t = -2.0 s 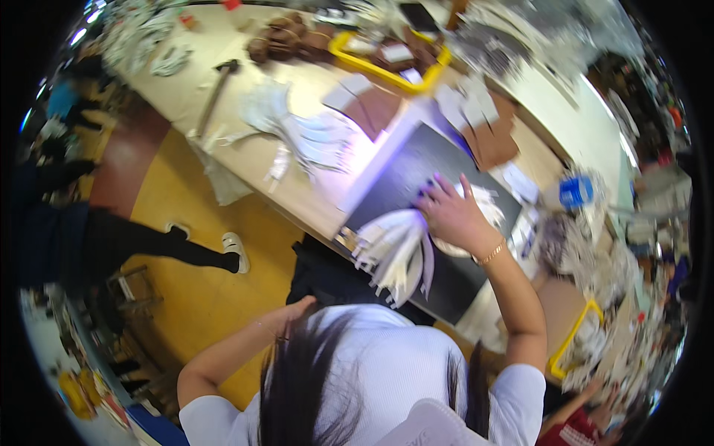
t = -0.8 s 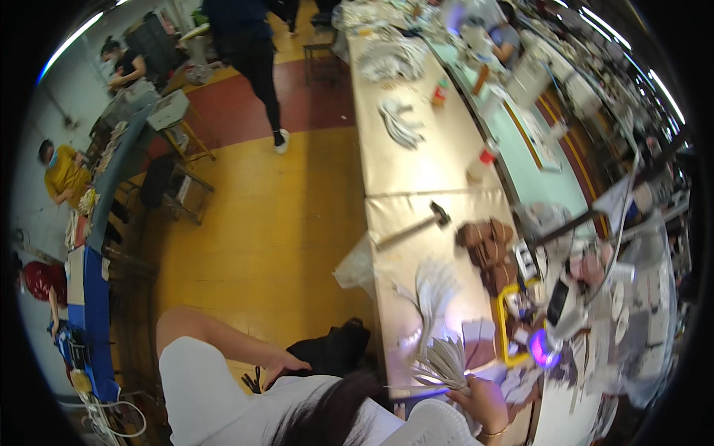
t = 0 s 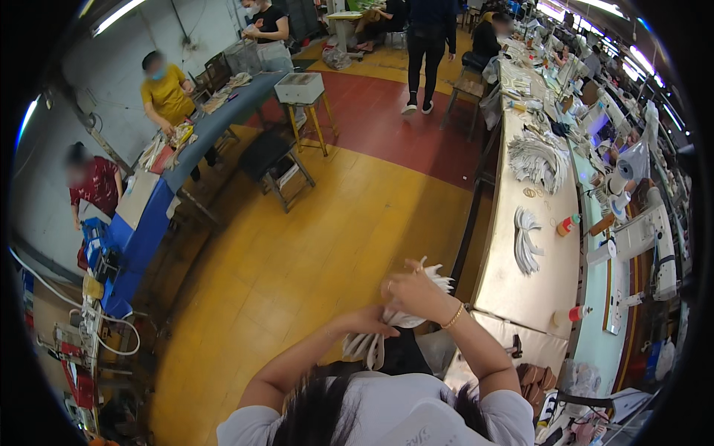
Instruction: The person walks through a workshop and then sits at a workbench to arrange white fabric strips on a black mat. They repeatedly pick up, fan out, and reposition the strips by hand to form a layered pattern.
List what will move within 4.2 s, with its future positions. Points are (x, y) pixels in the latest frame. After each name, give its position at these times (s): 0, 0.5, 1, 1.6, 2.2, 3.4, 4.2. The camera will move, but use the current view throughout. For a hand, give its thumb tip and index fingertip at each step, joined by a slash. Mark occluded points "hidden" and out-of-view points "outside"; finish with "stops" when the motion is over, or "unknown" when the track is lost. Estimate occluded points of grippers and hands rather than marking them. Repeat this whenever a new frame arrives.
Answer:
bundle of white fabric strips: (398, 313) (311, 264) (343, 197) (435, 89) (484, 82) (550, 165) (549, 134)
smaller bundle of white fabric strips: (524, 237) (526, 233) (520, 250) (560, 164) (566, 151) hidden hidden
left hand: (395, 333)/(392, 320) (307, 265)/(310, 268) (339, 194)/(343, 197) (439, 89)/(439, 88) (487, 82)/(490, 85) (543, 163)/(538, 167) (540, 101)/(549, 110)
right hand: (393, 307)/(392, 295) (515, 234)/(523, 242) (504, 250)/(516, 263) (564, 169)/(563, 172) (573, 154)/(567, 159) (564, 189)/(565, 196) (552, 149)/(554, 151)

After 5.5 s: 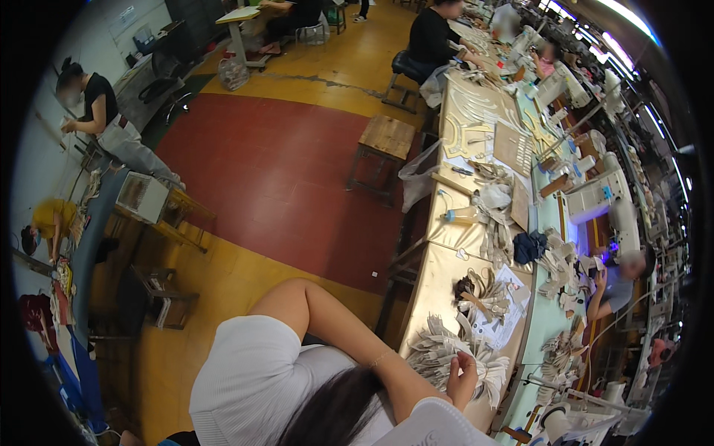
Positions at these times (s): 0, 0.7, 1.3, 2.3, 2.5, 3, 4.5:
left hand: (409, 443)/(422, 430) (263, 273)/(293, 267) (267, 118)/(286, 116) (254, 127)/(251, 132) (296, 69)/(295, 72) (276, 105)/(271, 110) (316, 30)/(313, 33)
right hand: (454, 360)/(459, 356) (360, 226)/(364, 220) (327, 141)/(330, 137) (328, 134)/(336, 139) (331, 110)/(341, 112) (334, 95)/(340, 98) (347, 50)/(356, 56)

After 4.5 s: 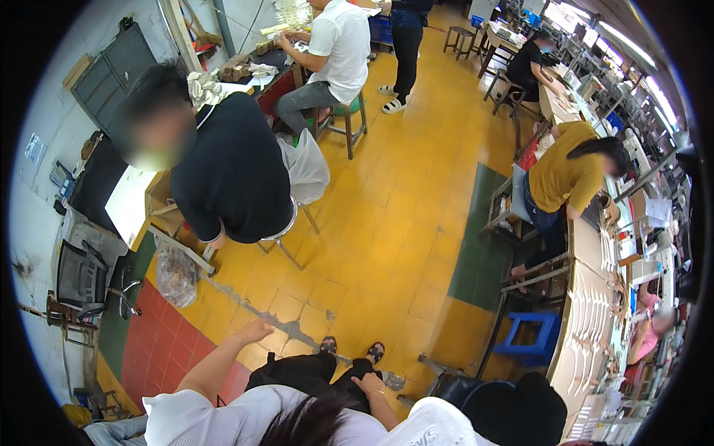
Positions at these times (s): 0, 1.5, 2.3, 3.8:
left hand: (273, 330)/(270, 323) (333, 231)/(327, 234) (342, 238)/(338, 247) (387, 193)/(382, 203)
right hand: (348, 375)/(365, 378) (411, 258)/(421, 265) (347, 125)/(336, 112) (412, 79)/(406, 71)

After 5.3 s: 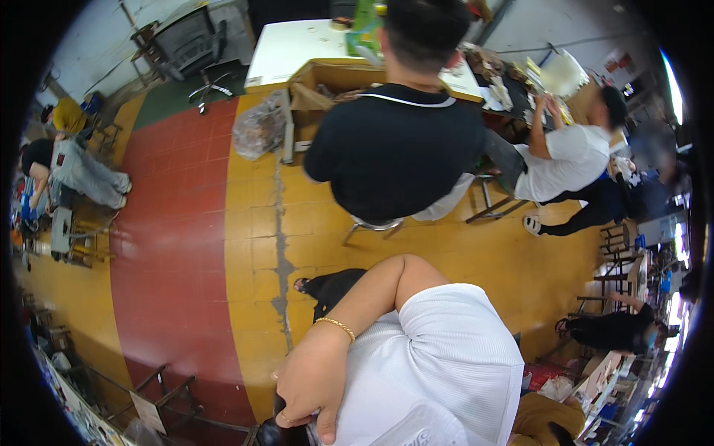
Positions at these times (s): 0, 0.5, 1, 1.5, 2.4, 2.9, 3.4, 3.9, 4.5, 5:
left hand: (284, 350)/(287, 350) (281, 405)/(287, 405) (162, 358)/(164, 360) (142, 366)/(144, 368) (58, 319)/(60, 321) (83, 354)/(86, 355) (51, 335)/(54, 337) (54, 341)/(56, 342) (54, 353)/(55, 351) (54, 353)/(56, 352)
right hand: (315, 429)/(305, 415) (120, 368)/(125, 371) (71, 332)/(74, 334) (50, 310)/(50, 311) (50, 299)/(52, 297) (44, 309)/(46, 309) (51, 309)/(52, 307) (47, 317)/(48, 317) (42, 330)/(43, 327) (46, 344)/(47, 343)

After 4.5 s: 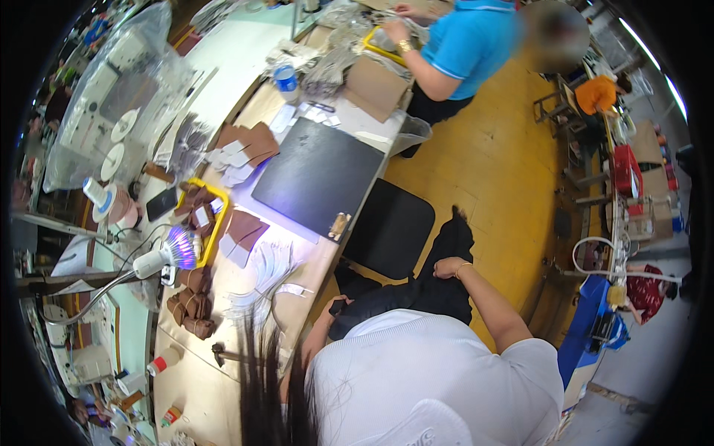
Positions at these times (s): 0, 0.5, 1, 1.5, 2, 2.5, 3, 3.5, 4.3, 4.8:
large banded bundle of curved white strips: (262, 287) (262, 287) (262, 287) (262, 287) (262, 287) (262, 287) (262, 287) (252, 286) (271, 296) (316, 179)
left hand: (347, 302)/(352, 300) (352, 271)/(353, 271) (374, 273)/(371, 283) (364, 278)/(355, 284) (347, 272)/(339, 274) (351, 311)/(352, 321) (262, 316)/(265, 308) (240, 285)/(244, 289) (263, 306)/(246, 298) (309, 178)/(307, 172)
right hand: (433, 276)/(437, 275) (398, 204)/(400, 200) (409, 197)/(408, 196) (406, 195)/(404, 193) (370, 188)/(366, 185) (395, 185)/(386, 185) (375, 180)/(361, 186) (364, 176)/(351, 184) (355, 192)/(339, 197) (323, 156)/(307, 177)

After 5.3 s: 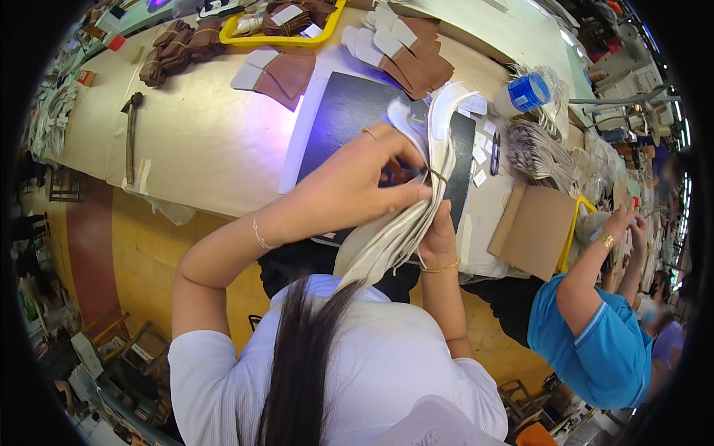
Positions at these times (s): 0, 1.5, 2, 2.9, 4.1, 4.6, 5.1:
large banded bundle of curved white strips: (435, 178) (392, 185) (376, 165) stops
left hand: (421, 191)/(418, 156) (391, 201)/(397, 177) (344, 167)/(341, 152) (304, 183)/(308, 161) (305, 187)/(307, 172) (315, 182)/(313, 164) (332, 173)/(330, 155)
right hand: (445, 202)/(407, 166) (393, 234)/(387, 224) (390, 224)/(389, 211) (395, 190)/(395, 181) (389, 204)/(390, 194) (393, 203)/(393, 195) (376, 221)/(377, 213)

